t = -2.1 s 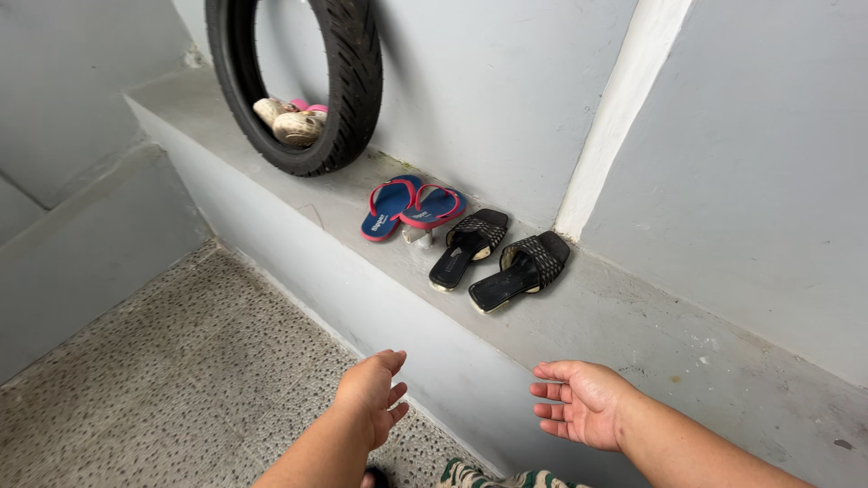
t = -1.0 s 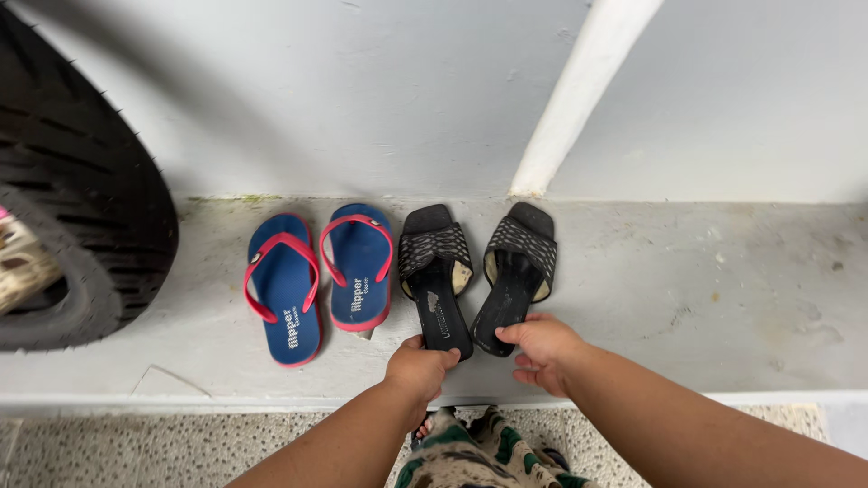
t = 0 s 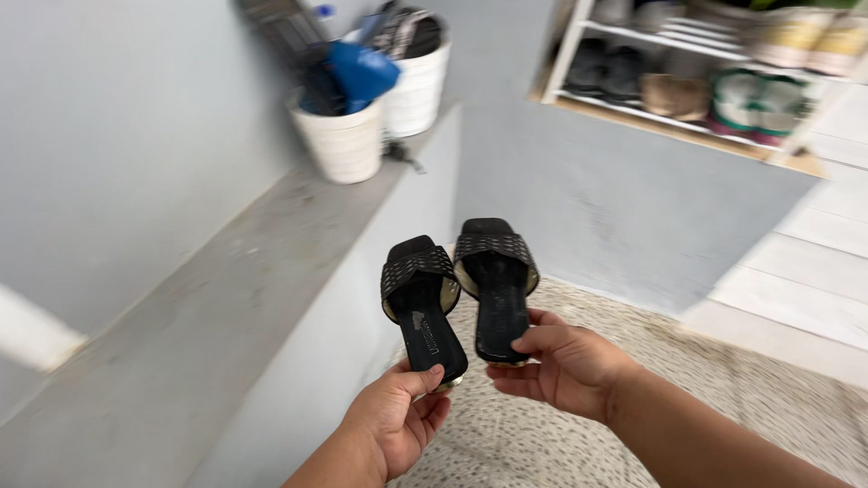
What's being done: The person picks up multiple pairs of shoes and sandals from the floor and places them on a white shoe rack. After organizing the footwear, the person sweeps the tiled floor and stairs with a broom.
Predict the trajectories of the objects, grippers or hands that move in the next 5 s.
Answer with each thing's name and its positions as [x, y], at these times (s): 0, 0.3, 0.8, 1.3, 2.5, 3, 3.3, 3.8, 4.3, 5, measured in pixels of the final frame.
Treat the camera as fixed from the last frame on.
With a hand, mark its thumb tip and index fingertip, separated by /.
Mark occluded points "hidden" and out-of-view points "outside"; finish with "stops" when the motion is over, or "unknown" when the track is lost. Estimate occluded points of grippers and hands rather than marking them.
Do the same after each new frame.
black woven slide sandal: [423, 306] [593, 289] [640, 254] [592, 198] [808, 8] outside outside outside outside outside
black woven slide sandal: [498, 289] [726, 294] [790, 346] [710, 275] outside outside outside outside outside outside
left hand: [440, 368]/[435, 359] [589, 361]/[577, 343] [618, 321]/[609, 308] [561, 273]/[561, 263] [778, 62]/[770, 65] outside outside outside outside outside
right hand: [517, 342]/[504, 317] [727, 398]/[706, 331] [774, 390]/[739, 374] [689, 345]/[675, 308] outside outside outside outside outside outside

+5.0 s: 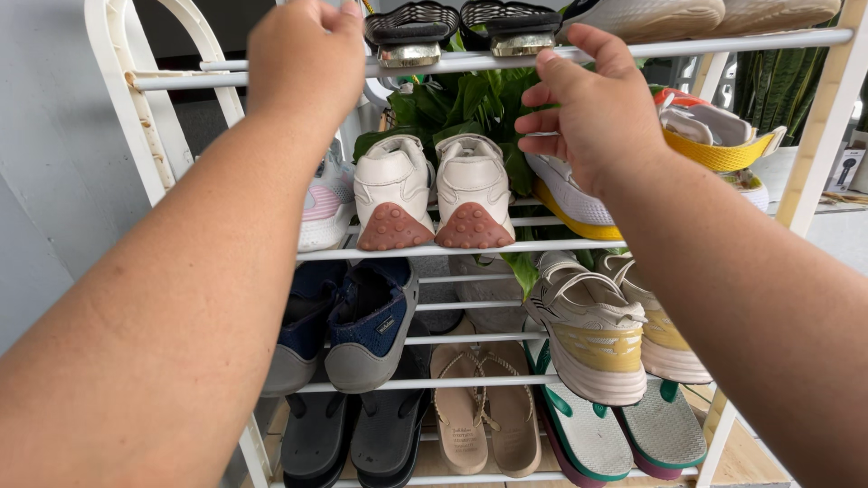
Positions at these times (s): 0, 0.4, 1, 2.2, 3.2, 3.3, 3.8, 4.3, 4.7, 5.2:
white shoe rack rod: [488, 61] [499, 56] [533, 79] [516, 75] [513, 78] [502, 73] [484, 79] [465, 75] [460, 58] [461, 68]
left hand: [356, 11]/[343, 36] [344, 55]/[332, 81] [361, 84]/[328, 76] [377, 80]/[332, 89] [361, 57]/[322, 87] [354, 60]/[322, 80] [183, 113]/[94, 63] [181, 98]/[171, 103] [184, 97]/[186, 109] [179, 91]/[186, 107]
right hand: [544, 56]/[568, 32] [431, 119]/[434, 103] [366, 154]/[364, 149] [376, 100]/[374, 88] [383, 110]/[381, 93] [386, 107]/[385, 93] [382, 116]/[384, 110] [317, 81]/[310, 105] [338, 51]/[321, 66] [333, 66]/[313, 78]

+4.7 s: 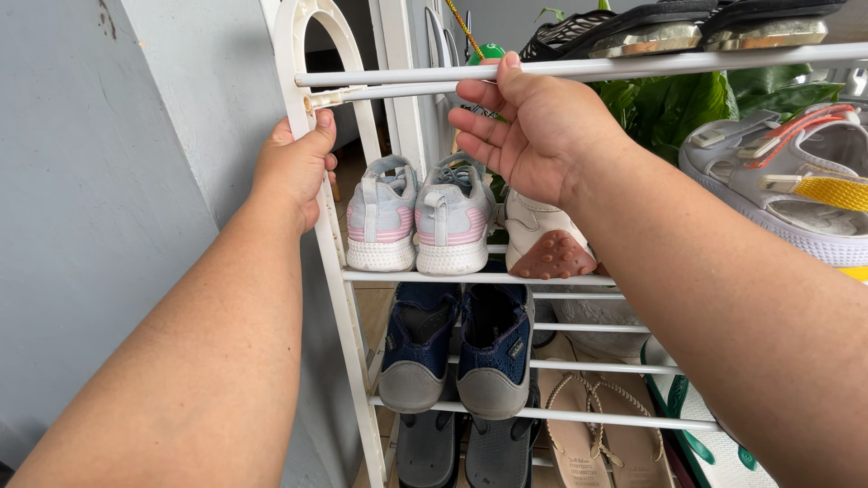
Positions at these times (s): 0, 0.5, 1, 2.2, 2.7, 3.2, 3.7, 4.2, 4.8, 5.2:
black woven slide sandal: [617, 34] [617, 34] [617, 34] [643, 40] [630, 40] hidden hidden hidden hidden hidden
white shoe rack rod: [637, 65] [638, 75] [639, 71] [681, 75] [681, 75] hidden hidden hidden hidden hidden
left hand: [336, 109]/[331, 120] [334, 103]/[331, 118] [334, 100]/[328, 112] [666, 64]/[621, 42] [629, 72]/[598, 32] [634, 308]/[548, 239] outside unknown
right hand: [511, 61]/[486, 77] [502, 77]/[475, 89] [498, 72]/[468, 86] [724, 67]/[800, 16] [706, 111]/outside [648, 299]/[653, 230] outside unknown

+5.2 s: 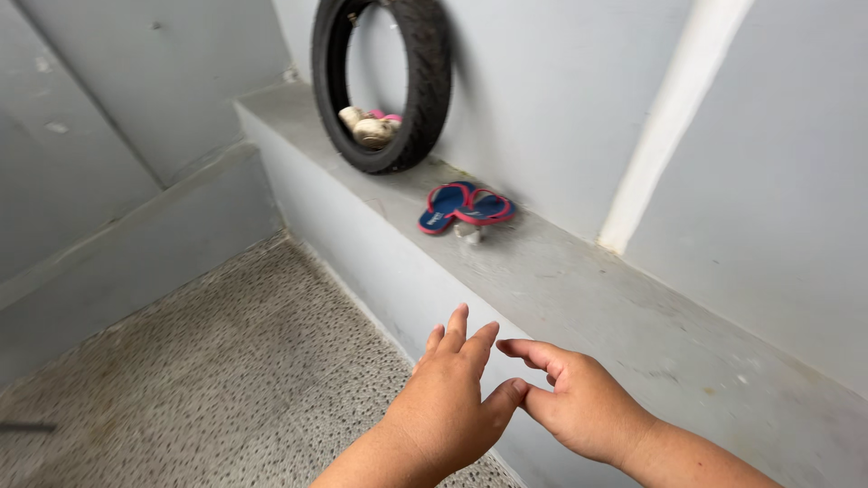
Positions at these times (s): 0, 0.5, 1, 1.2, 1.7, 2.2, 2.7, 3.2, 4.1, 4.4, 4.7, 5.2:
blue flip-flop with pink strap: [445, 207] [445, 207] [445, 207] [445, 207] [445, 207] [463, 183] [467, 200] [527, 154] outside hidden hidden hidden
blue flip-flop with pink strap: [484, 207] [484, 207] [484, 207] [484, 207] [488, 210] [517, 192] [509, 229] [568, 221] hidden hidden hidden hidden
left hand: [520, 394]/[490, 325] [390, 318]/[371, 298] [338, 222]/[333, 228] [349, 222]/[341, 228] [403, 228]/[394, 215] [456, 216]/[438, 194] [454, 239]/[450, 192] [509, 192]/[514, 151] outside unknown
right hand: [511, 384]/[498, 339] [414, 310]/[414, 311] [417, 249]/[418, 261] [438, 231]/[440, 248] [473, 203]/[473, 233] [512, 208]/[502, 218] [485, 258]/[484, 262] [513, 259]/[514, 264] unknown

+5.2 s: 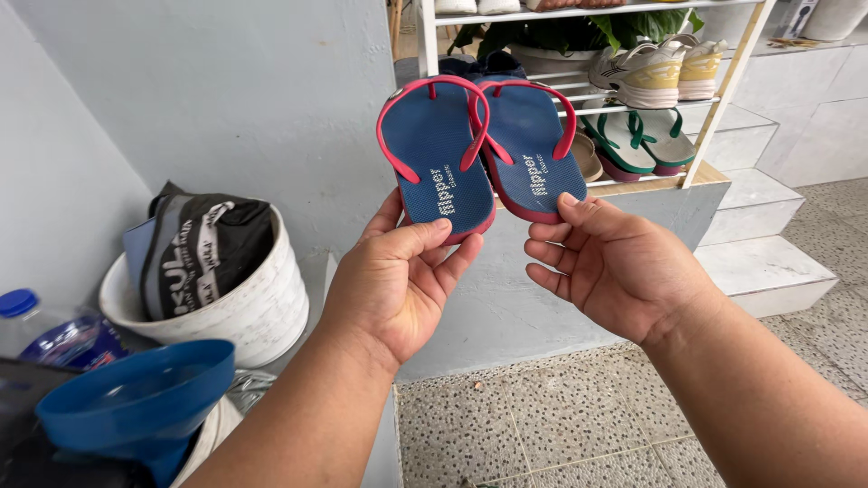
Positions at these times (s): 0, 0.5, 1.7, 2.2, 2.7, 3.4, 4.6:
blue flip-flop with pink strap: [437, 156] [566, 88] [550, 62] [557, 79] [565, 59] hidden hidden
blue flip-flop with pink strap: [529, 146] [623, 94] [582, 66] [588, 72] [596, 56] hidden hidden
left hand: [443, 224]/[433, 176] [558, 126]/[559, 110] [564, 92]/[533, 81] [548, 119]/[523, 101] [571, 147]/[527, 145] [626, 324]/[558, 343] unknown
right hand: [569, 196]/[555, 208] [644, 129]/[631, 141] [595, 93]/[592, 99] [590, 111]/[587, 118] [582, 121]/[579, 130] [589, 295]/[574, 320] unknown

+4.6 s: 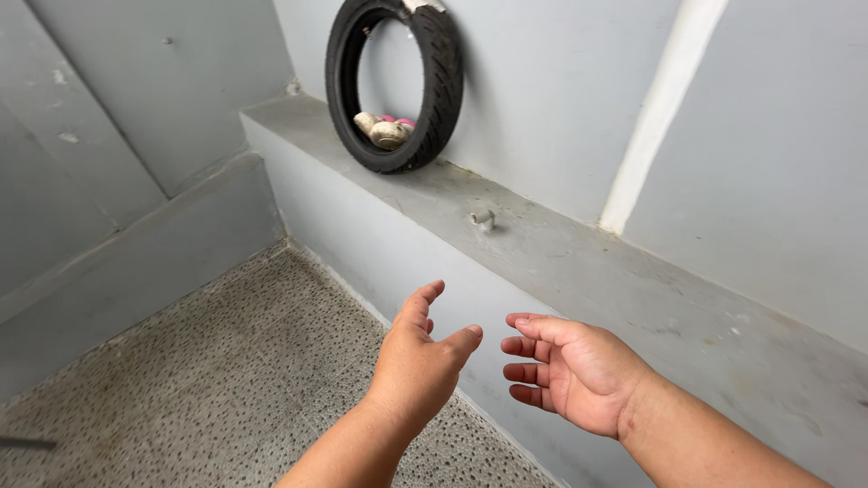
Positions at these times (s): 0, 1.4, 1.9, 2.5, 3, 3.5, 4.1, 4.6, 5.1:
cream and pink clog with cartoon charm: [369, 123] [369, 123] [369, 123] [369, 123] [429, 122] [433, 131] [420, 107] [400, 205] [251, 370]
cream and pink clog with egg charm: [391, 133] [391, 133] [391, 133] [391, 133] [457, 134] [446, 133] [441, 90] [254, 166] outside
left hand: [480, 328]/[438, 287] [309, 143]/[306, 140] [360, 114]/[355, 116] [369, 82]/[349, 91] [408, 84]/[395, 101] [407, 101]/[417, 120] [355, 95]/[390, 106] [281, 185]/[353, 206] [251, 219]/[246, 340]
right hand: [521, 318]/[508, 325] [348, 144]/[342, 153] [385, 108]/[384, 117] [408, 93]/[412, 120] [437, 93]/[464, 120] [418, 97]/[450, 122] [372, 81]/[421, 83] [73, 156]/[243, 183] outside

